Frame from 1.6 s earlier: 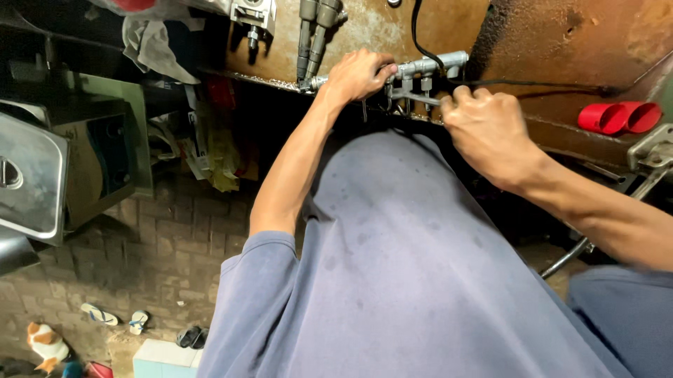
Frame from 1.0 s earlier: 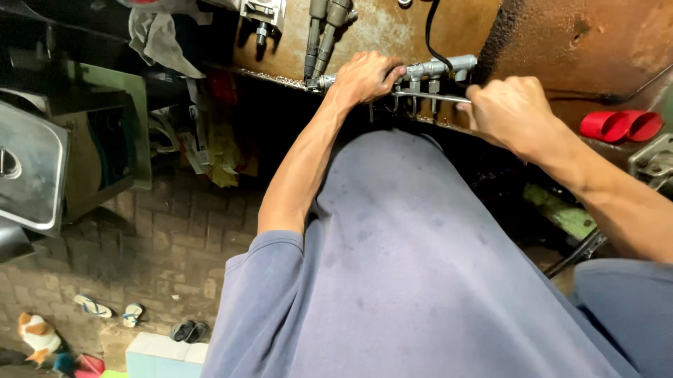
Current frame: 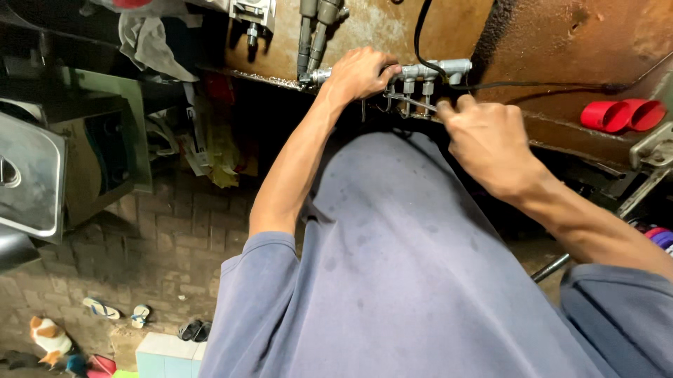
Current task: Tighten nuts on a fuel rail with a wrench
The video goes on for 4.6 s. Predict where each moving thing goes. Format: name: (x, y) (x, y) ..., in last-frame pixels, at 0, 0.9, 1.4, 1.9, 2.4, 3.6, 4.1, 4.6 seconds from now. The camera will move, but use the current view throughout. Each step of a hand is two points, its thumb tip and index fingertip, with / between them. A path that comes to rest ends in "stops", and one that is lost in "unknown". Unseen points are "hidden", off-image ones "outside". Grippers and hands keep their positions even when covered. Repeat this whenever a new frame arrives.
silver combination wrench: (431, 107) (459, 108) (428, 102) (420, 100) (403, 100) (438, 105) (443, 105) (447, 103)
left hand: (398, 68)/(397, 63) (398, 65)/(393, 67) (398, 67)/(396, 64) (399, 65)/(394, 67) (401, 65)/(393, 62) (413, 71)/(376, 77) (414, 83)/(374, 74) (414, 65)/(373, 76)
right hand: (460, 133)/(449, 112) (474, 111)/(489, 108) (457, 116)/(446, 116) (445, 111)/(442, 117) (408, 129)/(412, 146) (469, 115)/(469, 125) (477, 114)/(478, 117) (477, 113)/(484, 114)

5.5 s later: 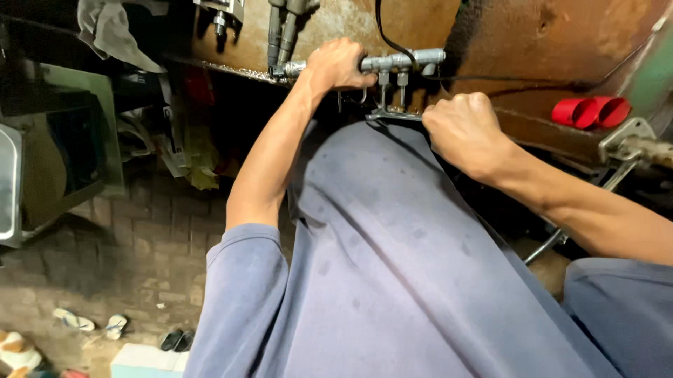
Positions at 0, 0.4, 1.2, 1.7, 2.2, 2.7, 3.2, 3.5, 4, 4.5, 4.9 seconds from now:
silver combination wrench: (416, 118) (423, 102) (401, 107) (417, 103) (399, 101) (392, 91) (395, 91) (384, 89) (386, 94) (380, 93) (381, 94)
left hand: (367, 80)/(349, 71) (371, 59)/(360, 61) (376, 55)/(350, 70) (377, 56)/(348, 73) (377, 55)/(351, 68) (381, 53)/(355, 65) (380, 50)/(354, 65) (381, 49)/(354, 65) (385, 62)/(360, 65) (374, 57)/(351, 60) (365, 55)/(347, 62)
right hand: (448, 127)/(449, 139) (444, 117)/(456, 116) (419, 135)/(425, 140) (461, 116)/(434, 98) (428, 117)/(417, 105) (417, 107)/(411, 98) (420, 103)/(413, 99) (390, 113)/(395, 112) (394, 110)/(401, 122) (376, 131)/(406, 139) (379, 136)/(411, 140)

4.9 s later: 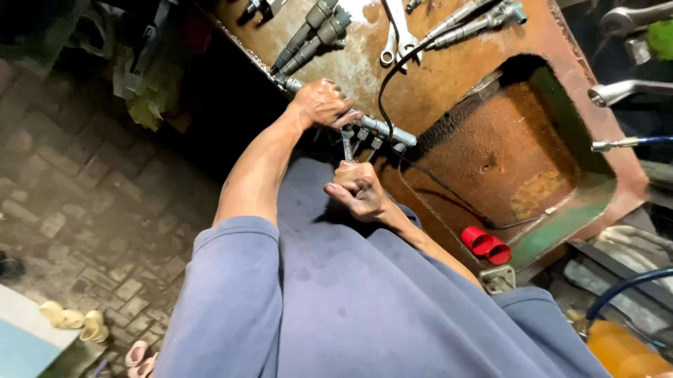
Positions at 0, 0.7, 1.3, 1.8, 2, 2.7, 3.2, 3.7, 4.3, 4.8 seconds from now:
silver combination wrench: (349, 154) (322, 187) (290, 150) (299, 138) (336, 151) (351, 170) (336, 157) (336, 162) (327, 155) (360, 165)
left hand: (357, 113)/(340, 108) (360, 110)/(342, 111) (334, 97)/(330, 95) (343, 101)/(333, 103) (343, 100)/(335, 103) (346, 117)/(335, 109) stops
right hand: (330, 186)/(353, 202) (311, 210)/(344, 221) (284, 173)/(313, 191) (297, 151)/(301, 168) (346, 160)/(345, 154) (364, 206)/(361, 173) (342, 193)/(344, 174) (346, 198)/(344, 178) (327, 182)/(330, 169) (362, 176)/(369, 177)

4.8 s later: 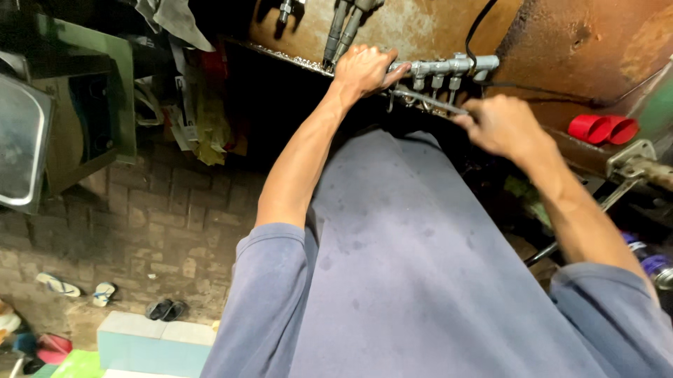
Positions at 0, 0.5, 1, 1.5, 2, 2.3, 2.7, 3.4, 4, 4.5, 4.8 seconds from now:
silver combination wrench: (448, 107) (443, 114) (428, 110) (427, 109) (448, 111) (448, 133) (432, 109) (426, 101) (434, 102) (454, 121) (440, 111)
right hand: (457, 118)/(461, 115) (480, 143)/(457, 112) (453, 137)/(437, 110) (447, 123)/(444, 117) (465, 114)/(472, 128) (483, 156)/(460, 131) (459, 136)/(446, 123) (451, 123)/(435, 113) (445, 119)/(439, 103) (483, 135)/(476, 118) (467, 136)/(459, 117)

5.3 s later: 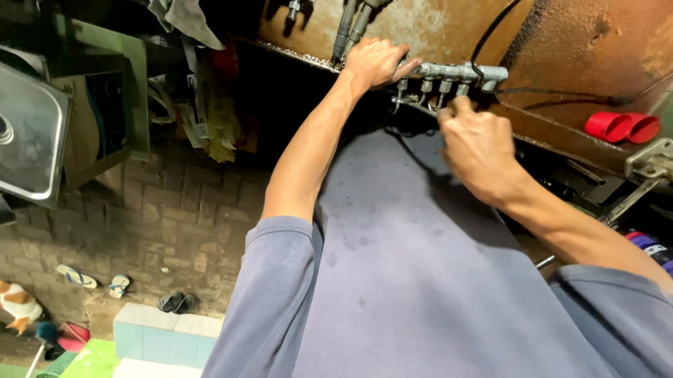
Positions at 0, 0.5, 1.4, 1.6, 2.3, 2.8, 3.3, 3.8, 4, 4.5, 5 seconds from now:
silver combination wrench: (434, 113) (438, 99) (461, 110) (471, 114) (445, 102) (473, 121) (447, 112) (440, 110) (428, 107) (444, 104) (446, 107)
left hand: (420, 62)/(399, 55) (420, 62)/(400, 54) (421, 55)/(399, 54) (423, 52)/(400, 49) (422, 58)/(400, 51) (422, 59)/(399, 53) (420, 59)/(400, 52) (421, 60)/(400, 53) (422, 60)/(400, 53) (418, 64)/(401, 58) (420, 79)/(398, 61)
right hand: (456, 138)/(450, 124) (458, 131)/(457, 115) (477, 120)/(479, 127) (492, 131)/(491, 132) (468, 126)/(465, 118) (492, 132)/(500, 129) (468, 137)/(455, 108) (464, 142)/(452, 112) (445, 123)/(444, 118) (452, 112)/(475, 128) (450, 111)/(468, 121)

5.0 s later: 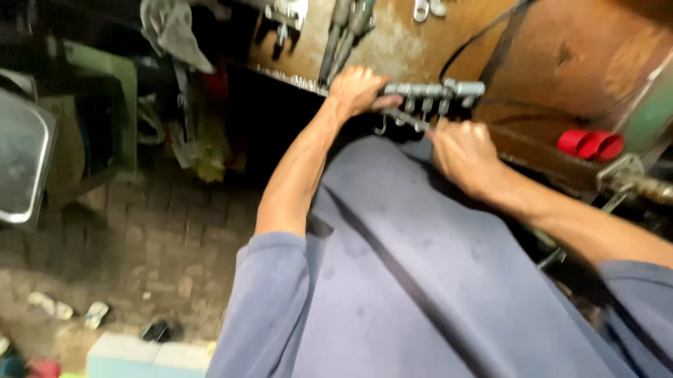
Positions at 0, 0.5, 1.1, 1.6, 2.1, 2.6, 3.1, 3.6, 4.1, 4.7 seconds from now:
metal fuel rail with pipes: (405, 90) (403, 90) (401, 89) (401, 92) (408, 84) (351, 109) (337, 120) (411, 137) (609, 128) (560, 72)
silver combination wrench: (425, 128) (430, 127) (432, 126) (433, 127) (456, 141) (395, 63) (463, 110) (511, 106) stops
left hand: (401, 102)/(381, 85) (395, 102)/(382, 86) (392, 100)/(381, 83) (391, 101)/(381, 86) (394, 99)/(384, 79) (337, 123)/(326, 137) (325, 140)/(298, 157) (393, 168)/(383, 189) (584, 212)/(564, 179) (525, 4)/(520, 14)
right hand: (429, 132)/(447, 141) (443, 138)/(460, 139) (447, 138)/(459, 138) (450, 143)/(459, 139) (471, 154)/(485, 150) (406, 80)/(413, 76) (454, 133)/(452, 134) (480, 144)/(456, 131) (625, 152)/(603, 130) (672, 94)/(626, 82)

